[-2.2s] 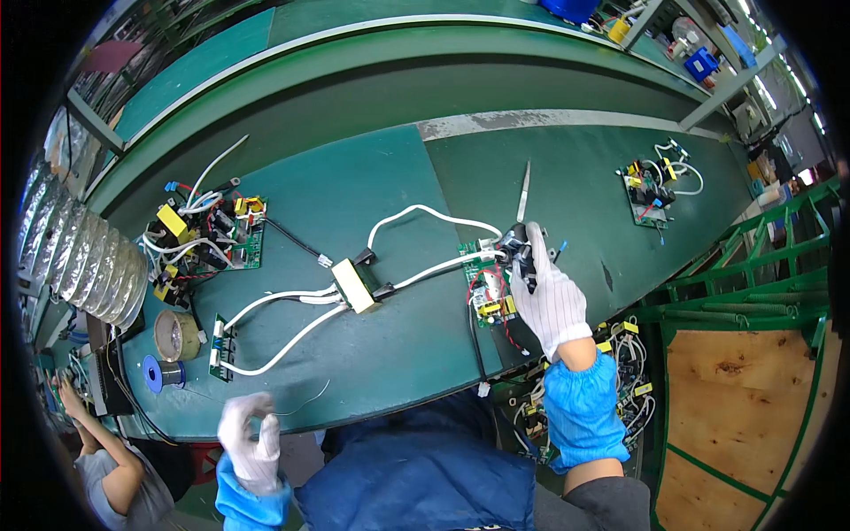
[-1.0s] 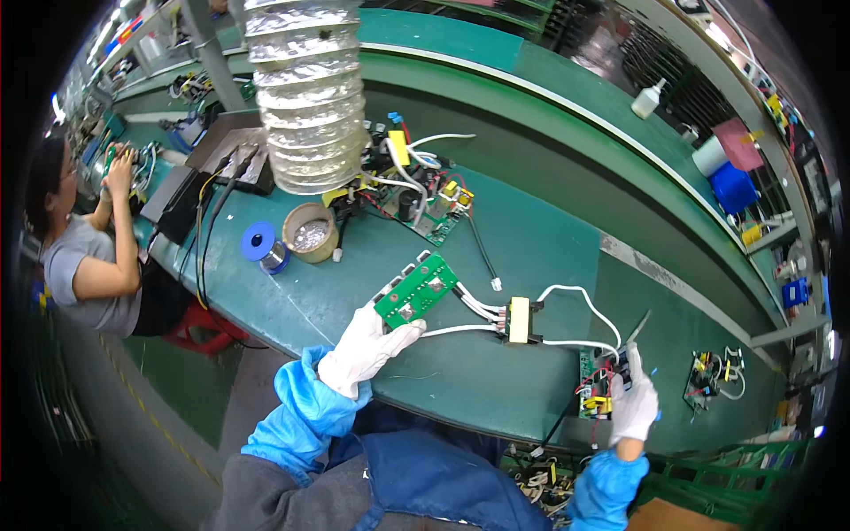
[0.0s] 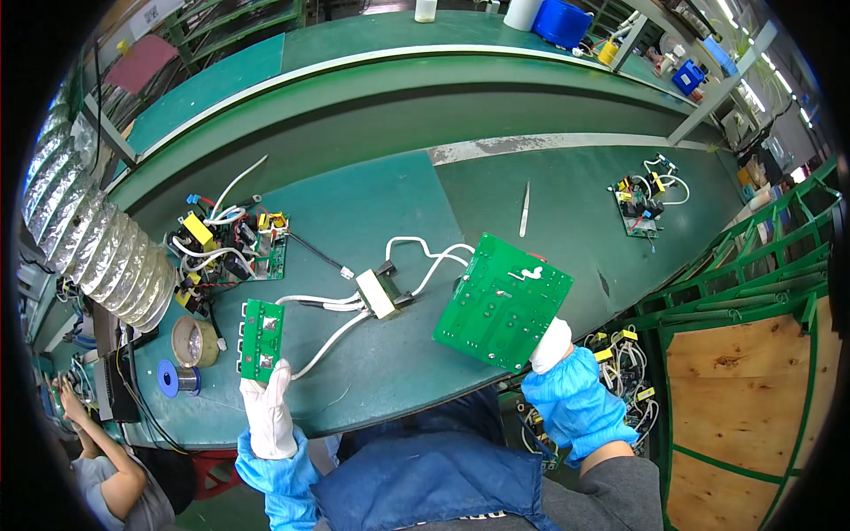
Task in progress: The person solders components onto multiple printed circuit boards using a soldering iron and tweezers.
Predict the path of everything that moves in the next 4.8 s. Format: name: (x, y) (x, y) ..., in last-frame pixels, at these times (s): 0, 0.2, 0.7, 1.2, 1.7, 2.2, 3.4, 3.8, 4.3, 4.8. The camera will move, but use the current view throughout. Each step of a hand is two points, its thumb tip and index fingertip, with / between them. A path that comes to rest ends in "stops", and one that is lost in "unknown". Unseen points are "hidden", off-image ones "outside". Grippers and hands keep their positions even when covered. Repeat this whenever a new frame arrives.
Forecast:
green circuit board wired to a yellow transformer and small board: (502, 303) (502, 302) (504, 312) (429, 300) (419, 283) (425, 302) (606, 441) (583, 439) (594, 435) hidden
left hand: (282, 369)/(269, 347) (281, 367)/(268, 347) (219, 374)/(216, 343) (124, 444)/(127, 402) (493, 303)/(488, 267) (381, 346)/(371, 299) (559, 435)/(579, 404) (518, 426)/(528, 400) (519, 421)/(523, 394) (449, 384)/(452, 361)
right hand: (502, 331)/(497, 305) (493, 335)/(485, 309) (507, 301)/(485, 277) (434, 294)/(430, 253) (606, 288)/(588, 256) (441, 319)/(421, 292) (616, 446)/(615, 443) (585, 441)/(584, 446) (591, 441)/(596, 436) (633, 186)/(655, 176)

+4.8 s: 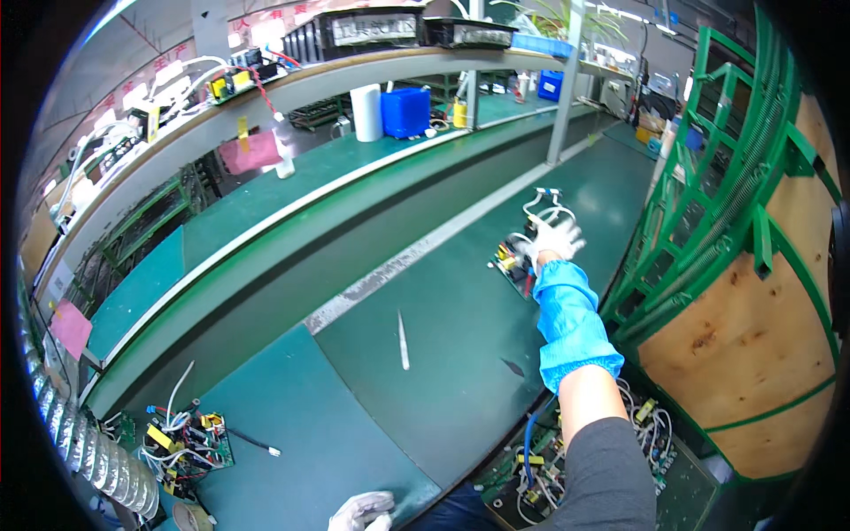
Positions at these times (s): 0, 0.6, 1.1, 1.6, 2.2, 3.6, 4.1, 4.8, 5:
green circuit board wired to a yellow transformer and small board: (521, 260) (540, 223) (428, 468) (379, 438) (381, 432) (381, 458) (371, 476) (379, 459) (380, 460)
left hand: (386, 517)/(385, 497) (363, 471)/(360, 446) (190, 408)/(224, 393) (218, 509)/(225, 479) outside/(230, 527) outside/(246, 518) outside/(247, 514) outside/(247, 529) outside/(251, 530)
right hand: (519, 242)/(538, 217) (556, 172)/(536, 153) (403, 419)/(367, 409) (369, 421)/(330, 400) (402, 416)/(377, 378) (428, 401)/(394, 371) (373, 475)/(364, 451) (373, 442)/(344, 441) (375, 440)/(345, 441)

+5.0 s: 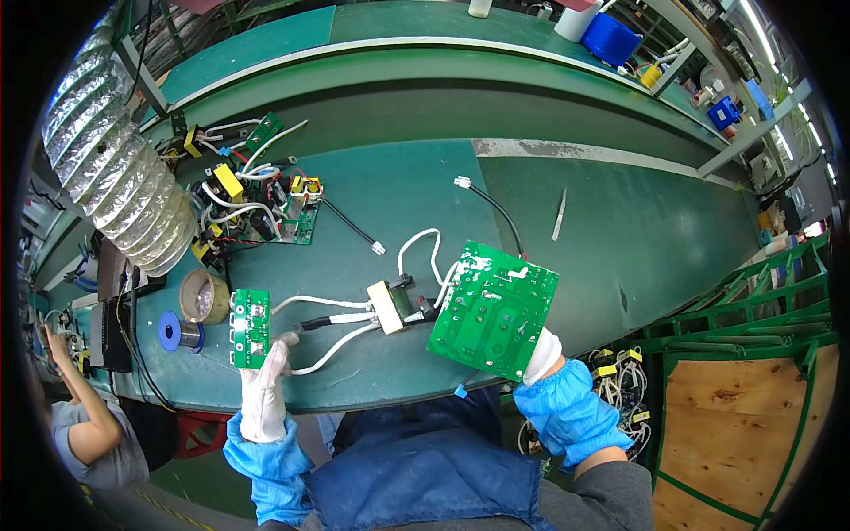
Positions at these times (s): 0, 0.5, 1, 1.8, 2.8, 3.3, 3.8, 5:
green circuit board wired to a yellow transformer and small board: (493, 311) (496, 316) (502, 322) (499, 319) (513, 301) (512, 304) (504, 310) (480, 287)
soldering iron with dark handle: (110, 307) (110, 307) (110, 307) (110, 307) (110, 307) (110, 307) (110, 307) (137, 289)
left hand: (277, 346)/(284, 336) (275, 346)/(276, 329) (273, 345)/(273, 326) (264, 343)/(260, 317) (256, 339)/(254, 309) (273, 336)/(270, 302) (281, 339)/(275, 307) (149, 304)/(140, 304)
right hand: (504, 288)/(470, 274) (504, 289)/(470, 275) (508, 301)/(489, 283) (510, 297)/(503, 279) (525, 289)/(489, 280) (518, 281)/(490, 275) (567, 261)/(556, 247) (524, 251)/(514, 245)

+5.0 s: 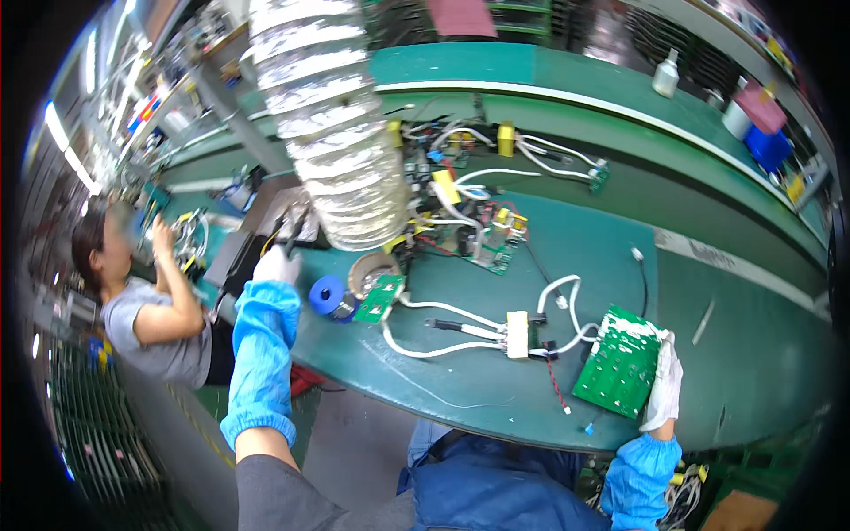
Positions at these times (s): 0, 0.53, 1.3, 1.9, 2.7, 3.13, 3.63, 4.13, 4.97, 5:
green circuit board wired to a yellow transformer and small board: (622, 362) (630, 356) (618, 356) (626, 388) (629, 374) (639, 357) (631, 348) (634, 354) stops
soldering iron with dark handle: (291, 239) (304, 334) (679, 364) (695, 392) (691, 394) (702, 363) (709, 372) (664, 390) stops
left hand: (294, 256)/(283, 252) (305, 372)/(309, 369) (594, 381)/(572, 335) (573, 393)/(589, 380) (605, 382)/(635, 341) (616, 367)/(634, 333) (618, 333)/(611, 327) (627, 338)/(611, 338) stops
right hand: (668, 343)/(658, 334) (656, 390)/(663, 367) (639, 358)/(662, 350) (688, 407)/(667, 409) (644, 412)/(659, 416) (660, 372)/(683, 371) (710, 387)/(702, 362) (677, 402)/(653, 401) stops

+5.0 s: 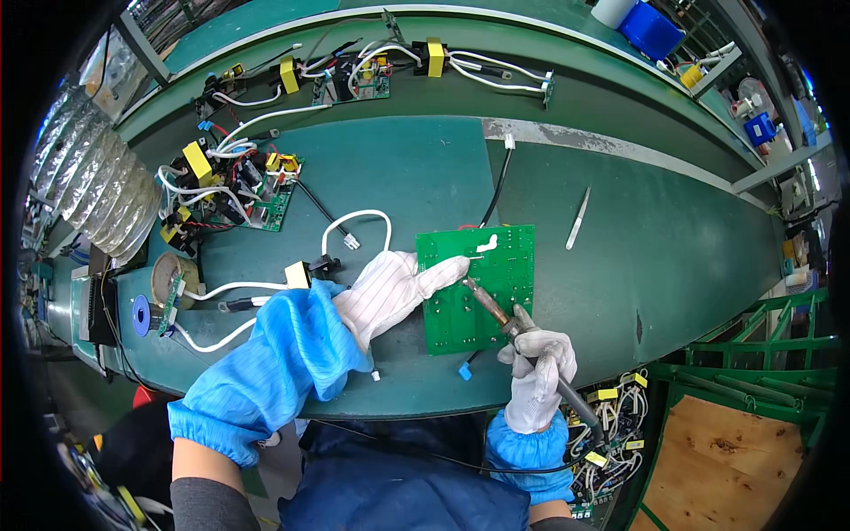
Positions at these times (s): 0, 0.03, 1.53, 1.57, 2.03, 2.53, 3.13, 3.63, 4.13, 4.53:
green circuit board wired to a yellow transformer and small board: (477, 289) (480, 290) (474, 290) (474, 290) (450, 261) (426, 236) (421, 235) (452, 260) (497, 285) (494, 284)
soldering iron with dark handle: (522, 337) (525, 338) (506, 351) (507, 351) (516, 364) (487, 344) (494, 350) (503, 351) (527, 331) (539, 342)
left hand: (463, 269)/(450, 270) (463, 269)/(450, 270) (458, 269)/(447, 272) (457, 269)/(446, 271) (424, 247)/(442, 254) (394, 230)/(416, 197) (388, 240)/(409, 205) (438, 231)/(448, 242) (488, 266)/(459, 276) (486, 265)/(455, 274)
right hand: (555, 343)/(526, 347) (555, 343)/(526, 348) (497, 369)/(488, 364) (497, 368)/(489, 364) (494, 358)/(493, 360) (469, 333)/(462, 329) (473, 344)/(464, 335) (488, 345)/(477, 342) (543, 362)/(526, 345) (555, 356)/(537, 358)

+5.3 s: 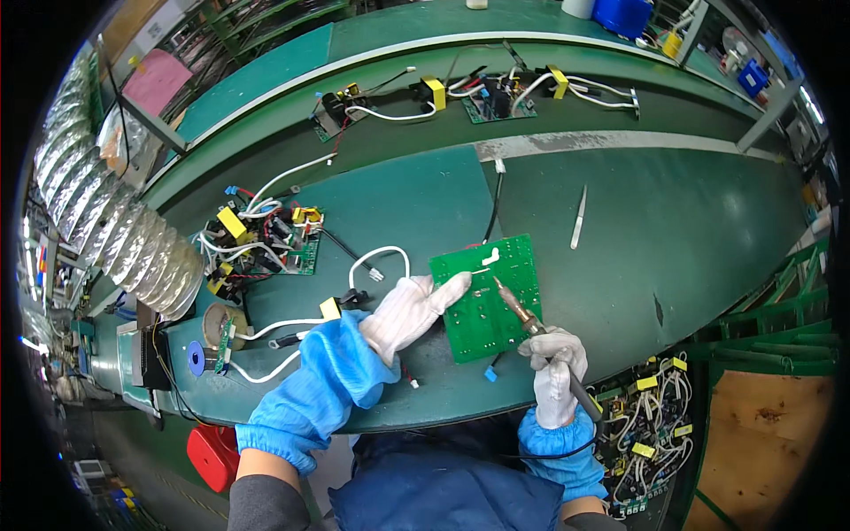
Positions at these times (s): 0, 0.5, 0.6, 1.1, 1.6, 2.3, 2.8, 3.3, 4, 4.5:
left hand: (462, 280)/(463, 277) (463, 284)/(463, 286) (462, 285)/(464, 286) (464, 285)/(468, 280) (465, 284)/(470, 280) (463, 283)/(467, 282) (463, 284)/(466, 284) (463, 283)/(467, 284) (468, 289)/(467, 288) (459, 333)/(451, 288)

